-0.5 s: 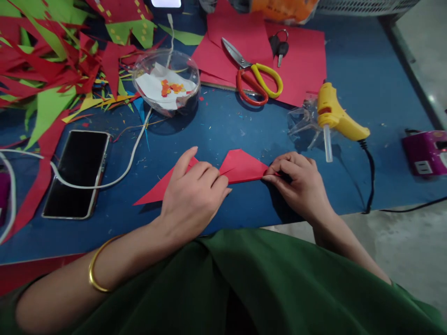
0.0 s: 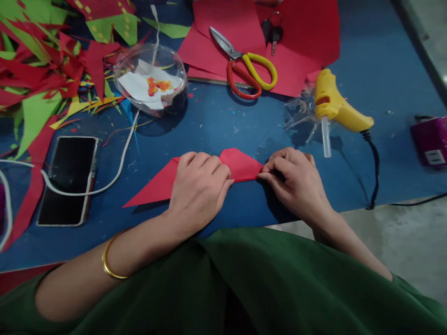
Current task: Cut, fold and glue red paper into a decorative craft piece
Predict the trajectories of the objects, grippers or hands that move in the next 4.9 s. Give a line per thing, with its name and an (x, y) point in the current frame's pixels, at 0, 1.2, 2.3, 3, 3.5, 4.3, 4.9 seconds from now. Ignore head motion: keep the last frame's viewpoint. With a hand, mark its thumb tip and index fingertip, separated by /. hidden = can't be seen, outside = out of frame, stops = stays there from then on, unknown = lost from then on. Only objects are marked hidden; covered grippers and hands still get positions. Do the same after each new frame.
folded red paper piece: (210, 175) (208, 173) (207, 176) (209, 179) (208, 181) stops
left hand: (232, 176)/(224, 181) (239, 185)/(251, 176) (222, 195)/(232, 184) (208, 190)/(213, 183) (197, 184)/(193, 190) (189, 184)/(184, 193) (172, 188)/(168, 196)
right hand: (259, 170)/(264, 175) (260, 168)/(270, 175) (243, 213)/(248, 178) (228, 224)/(230, 183) (218, 230)/(218, 187) (201, 239)/(204, 189) (196, 237)/(198, 189)

